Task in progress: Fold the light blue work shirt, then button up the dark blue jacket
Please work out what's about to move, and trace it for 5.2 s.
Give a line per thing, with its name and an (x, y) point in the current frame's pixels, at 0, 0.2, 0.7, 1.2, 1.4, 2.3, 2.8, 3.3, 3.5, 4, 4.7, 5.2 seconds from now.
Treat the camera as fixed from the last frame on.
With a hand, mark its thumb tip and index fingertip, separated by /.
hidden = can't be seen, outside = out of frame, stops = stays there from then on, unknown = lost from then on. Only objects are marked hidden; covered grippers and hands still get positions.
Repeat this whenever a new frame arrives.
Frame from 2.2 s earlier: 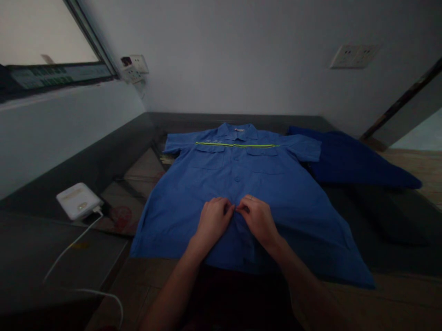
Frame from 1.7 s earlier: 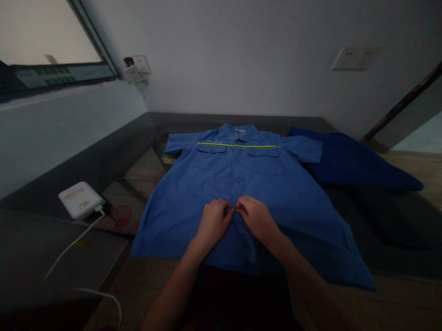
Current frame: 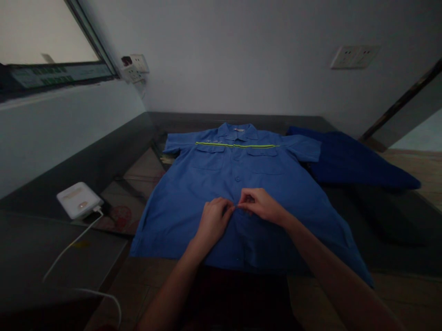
left hand: (234, 208)/(234, 211) (233, 207)/(233, 211) (236, 208)/(234, 210) (235, 210)/(233, 212) (234, 207)/(235, 212) (232, 210)/(234, 211) (231, 250)/(234, 250) (236, 258)/(237, 251) (235, 259)/(235, 254) (234, 258)/(235, 257) (237, 255)/(237, 258) (237, 255)/(238, 258)
right hand: (236, 206)/(241, 208) (234, 204)/(242, 205) (234, 203)/(241, 204) (235, 205)/(241, 206) (238, 205)/(240, 204) (244, 211)/(246, 213) (257, 266)/(245, 251) (260, 250)/(255, 248) (260, 249)/(253, 245) (252, 254)/(246, 254) (251, 253)/(244, 254) (249, 256)/(241, 252)

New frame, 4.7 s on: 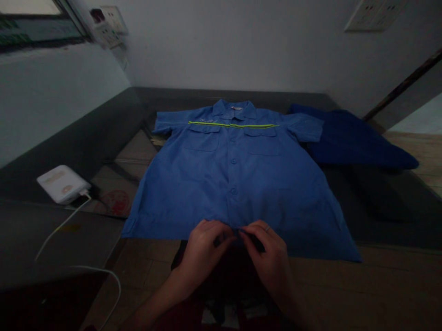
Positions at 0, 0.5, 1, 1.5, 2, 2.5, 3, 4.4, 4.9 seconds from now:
left hand: (232, 234)/(231, 237) (231, 234)/(233, 237) (225, 232)/(230, 232) (223, 233)/(230, 234) (230, 230)/(229, 225) (229, 230)/(223, 227) (229, 233)/(223, 223) (230, 234)/(230, 227) (230, 231)/(228, 227)

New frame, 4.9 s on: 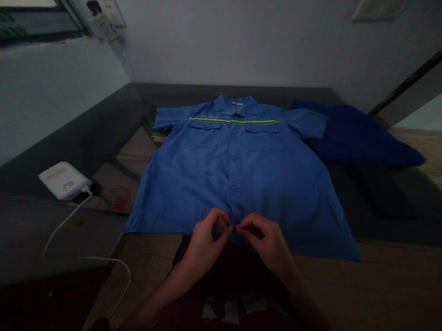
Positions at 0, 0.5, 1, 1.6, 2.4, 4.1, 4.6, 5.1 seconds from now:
left hand: (230, 227)/(229, 224) (232, 233)/(230, 222) (233, 230)/(237, 229) (162, 209)/(163, 204) (135, 210)/(137, 211) (142, 204)/(136, 187) unknown
right hand: (239, 228)/(238, 232) (244, 233)/(240, 233) (245, 230)/(241, 229) (320, 214)/(317, 211) (346, 224)/(357, 228) (338, 223)/(331, 212) (333, 241)/(336, 239) (361, 202)/(353, 195)

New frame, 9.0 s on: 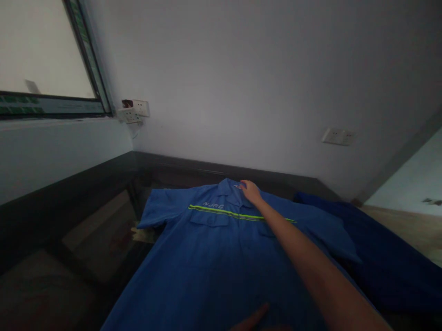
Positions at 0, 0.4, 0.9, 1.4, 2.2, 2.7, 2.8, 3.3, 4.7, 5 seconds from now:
right hand: (241, 186)/(240, 182) (275, 194)/(275, 195) (273, 192)/(273, 193) (273, 213)/(272, 204) (336, 321)/(320, 279) outside/(341, 322) outside/(337, 315) (198, 230)/(204, 207) (180, 211)/(195, 196) (180, 213)/(195, 195)

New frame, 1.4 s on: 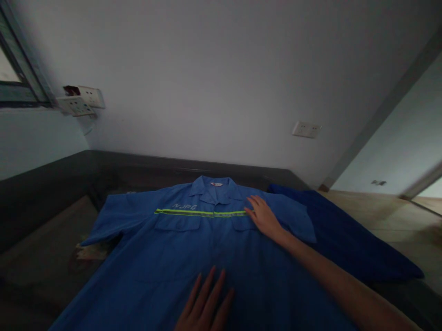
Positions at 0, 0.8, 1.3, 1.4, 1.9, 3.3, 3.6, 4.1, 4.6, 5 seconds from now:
light blue work shirt: (213, 253) (213, 253) (213, 253) (213, 253) (211, 258) (211, 263) (208, 263) (210, 258) (214, 260) (211, 262)
left hand: (222, 324)/(235, 291) (222, 274)/(232, 251) (214, 234)/(215, 218) (207, 226)/(209, 213) (97, 205)/(95, 207) (157, 171)/(158, 166) (165, 176)/(165, 173) (155, 174)/(154, 177) (163, 181)/(161, 184) (166, 188)/(169, 189)
right hand: (247, 208)/(247, 198) (297, 312)/(285, 272) outside/(303, 309) outside/(299, 304) (158, 239)/(168, 210) (141, 217)/(164, 197) (143, 220)/(164, 197) (168, 197)/(166, 192) (178, 190)/(177, 184) (192, 190)/(192, 188)

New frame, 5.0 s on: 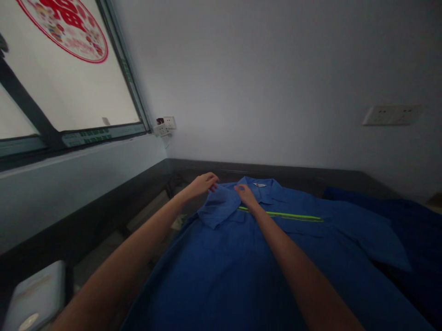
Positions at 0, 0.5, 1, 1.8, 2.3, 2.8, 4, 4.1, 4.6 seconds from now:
light blue work shirt: (256, 259) (256, 261) (255, 260) (249, 249) (249, 253) (254, 254) (251, 252) stops
left hand: (218, 184)/(219, 185) (196, 214)/(199, 215) (191, 216)/(197, 206) (190, 218)/(195, 216) (208, 224)/(215, 213) (211, 230)/(217, 216) (207, 221)/(212, 214) (206, 220)/(211, 213) (211, 227)/(214, 212)
right hand: (237, 188)/(237, 186) (236, 198)/(229, 194) (225, 190)/(221, 187) (213, 183)/(216, 182) (218, 188)/(217, 186) (219, 201)/(220, 193) (204, 190)/(208, 185) (206, 191)/(208, 186) (209, 194)/(210, 188)

